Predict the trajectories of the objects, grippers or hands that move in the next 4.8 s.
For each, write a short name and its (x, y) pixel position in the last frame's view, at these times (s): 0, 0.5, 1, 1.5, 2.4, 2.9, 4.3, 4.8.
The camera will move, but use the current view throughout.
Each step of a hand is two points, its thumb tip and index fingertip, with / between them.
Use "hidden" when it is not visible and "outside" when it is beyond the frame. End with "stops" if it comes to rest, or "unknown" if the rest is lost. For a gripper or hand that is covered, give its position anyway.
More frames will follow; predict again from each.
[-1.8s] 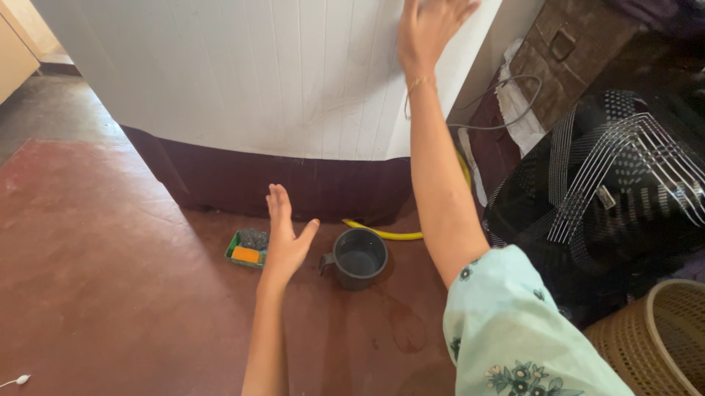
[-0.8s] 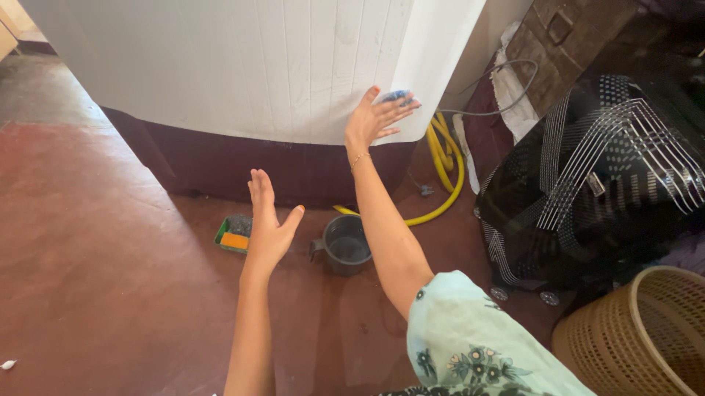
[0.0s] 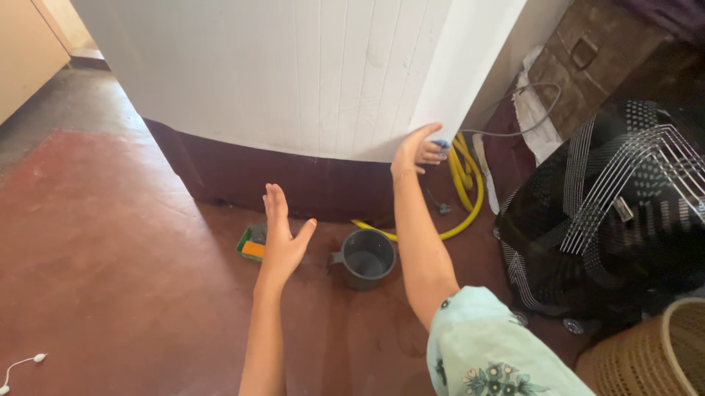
blue cleaning cloth: (437, 145) (450, 126) (446, 87) outside outside outside hidden (492, 27)
left hand: (313, 219)/(274, 181) (313, 219)/(276, 181) (309, 221)/(270, 185) (314, 210)/(277, 171) (308, 61)/outside (334, 78)/outside (346, 74)/(322, 2) (348, 73)/outside
right hand: (439, 119)/(448, 144) (444, 102)/(462, 127) (426, 66)/(469, 74) outside outside outside outside (459, 27)/(509, 30)

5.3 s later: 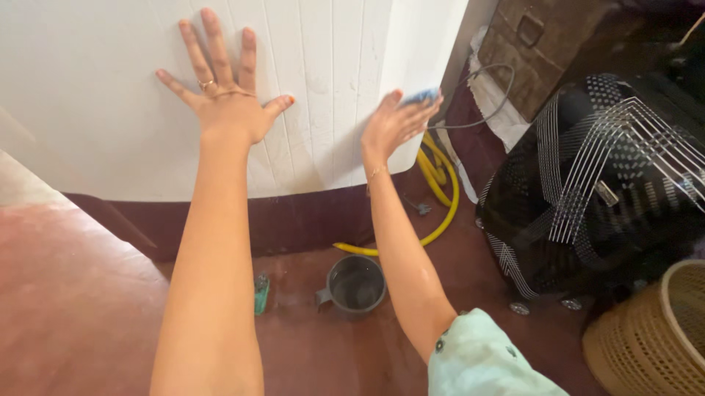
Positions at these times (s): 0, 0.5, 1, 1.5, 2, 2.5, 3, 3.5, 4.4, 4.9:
blue cleaning cloth: (421, 100) (405, 149) (368, 151) (312, 79) (287, 53) (270, 60) (272, 56) (271, 56) (274, 8) (325, 69)
left hand: (293, 103)/(244, 27) (292, 96)/(234, 25) (287, 90)/(228, 25) (285, 88)/(229, 23) (266, 162)/(238, 112) (236, 174)/(204, 124) (223, 191)/(188, 142) (223, 186)/(196, 127) (34, 157)/outside outside
right hand: (396, 96)/(435, 102) (392, 133)/(420, 148) (342, 144)/(381, 151) (282, 113)/(311, 74) (258, 91)/(277, 36) (248, 106)/(254, 49) (247, 107)/(259, 43) (244, 114)/(255, 44) (252, 82)/outside (295, 131)/(311, 57)

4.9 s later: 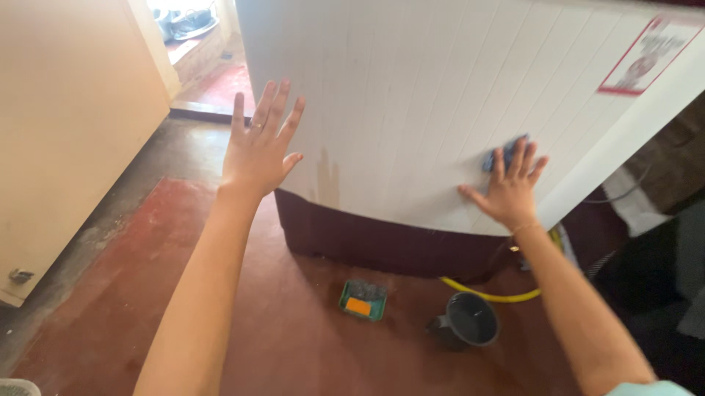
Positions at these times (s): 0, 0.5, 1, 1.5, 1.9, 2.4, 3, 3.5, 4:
blue cleaning cloth: (504, 155) (485, 158) (407, 50) (362, 50) (330, 125) (335, 43) (301, 81) (340, 106) (356, 136)
left hand: (302, 159)/(303, 99) (347, 111)/(345, 19) (347, 131)/(343, 68) (327, 184)/(326, 124) (311, 218)/(302, 159) (308, 244)/(298, 181) (301, 258)/(282, 196) (297, 265)/(278, 205) (293, 266)/(279, 206)
right hand: (460, 190)/(499, 145) (436, 173)/(493, 144) (365, 82)/(408, 27) (329, 89)/(355, 36) (312, 158)/(319, 114) (310, 86)/(329, 31) (297, 118)/(296, 72) (326, 145)/(328, 105) (351, 167)/(349, 132)

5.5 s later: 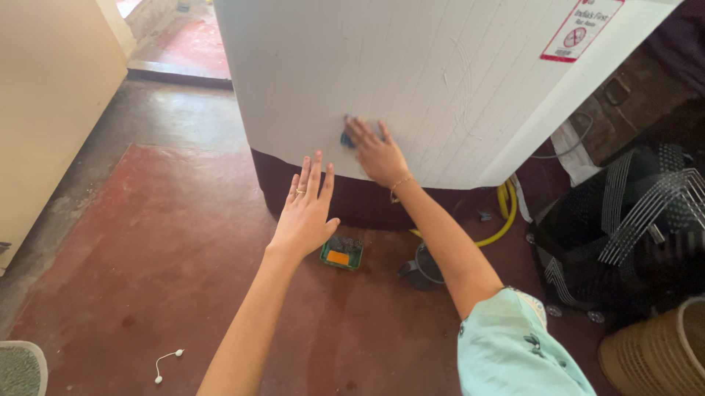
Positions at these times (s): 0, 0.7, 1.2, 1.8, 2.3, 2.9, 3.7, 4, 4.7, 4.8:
blue cleaning cloth: (351, 134) (460, 28) (463, 21) (462, 28) (467, 30) (424, 162) (355, 172) (366, 153) (347, 183) (345, 187)
left hand: (337, 220)/(329, 162) (319, 224)/(309, 163) (331, 203)/(328, 141) (357, 102)/(391, 31) (361, 113)/(395, 33) (357, 109)/(394, 39) (357, 109)/(391, 36) stops
right hand: (358, 158)/(348, 130) (448, 48)/(475, 10) (424, 41)/(475, 4) (405, 52)/(469, 10) (410, 50)/(475, 10) (417, 147)/(442, 167) (387, 166)/(358, 155) (391, 150)/(358, 142) (360, 166)/(343, 150) (362, 177)/(344, 161)

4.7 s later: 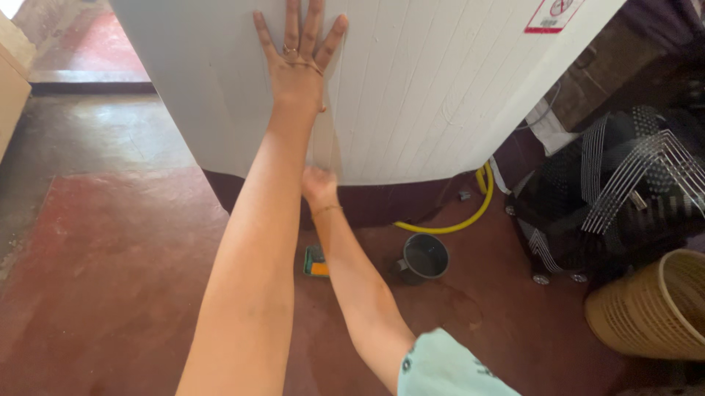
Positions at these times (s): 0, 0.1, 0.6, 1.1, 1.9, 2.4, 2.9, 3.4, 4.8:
blue cleaning cloth: (317, 181) (315, 186) (381, 170) (399, 141) (372, 163) (387, 148) (444, 118) (443, 119) (439, 47)
left hand: (318, 108)/(344, 16) (319, 108)/(344, 16) (320, 106)/(342, 10) (322, 102)/outside (320, 102)/outside (325, 97)/outside (320, 88)/outside (342, 162)/(331, 106) (326, 107)/(369, 65)
right hand: (328, 160)/(306, 145) (331, 171)/(308, 157) (418, 162)/(396, 155) (363, 152)/(404, 133) (345, 176)/(369, 150) (363, 152)/(393, 129) (406, 119)/(458, 112) (397, 122)/(451, 111) (397, 75)/(445, 31)

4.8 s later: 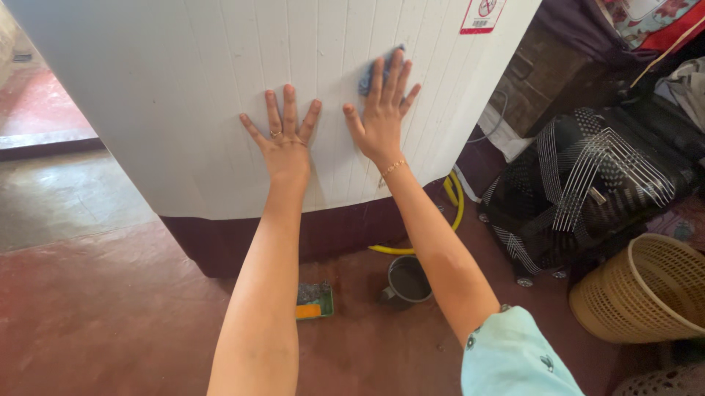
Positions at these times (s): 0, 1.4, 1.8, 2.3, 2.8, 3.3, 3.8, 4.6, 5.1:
blue cleaning cloth: (380, 75) (439, 163) (458, 134) (448, 168) (349, 179) (342, 99) (340, 101) (345, 106) (342, 107)
left hand: (282, 141)/(318, 98) (305, 165)/(317, 96) (298, 161)/(318, 98) (299, 156)/(319, 98) (287, 146)/(313, 101) (286, 146)/(312, 104) (261, 218)/(267, 162) (196, 158)/(211, 109) (194, 248)/(211, 203)
right hand: (345, 105)/(382, 60) (441, 150)/(445, 164) (458, 124)/(459, 130) (452, 157)/(451, 169) (321, 185)/(360, 174) (316, 121)/(343, 88) (289, 131)/(340, 88) (299, 128)/(347, 94) (295, 130)/(345, 94)

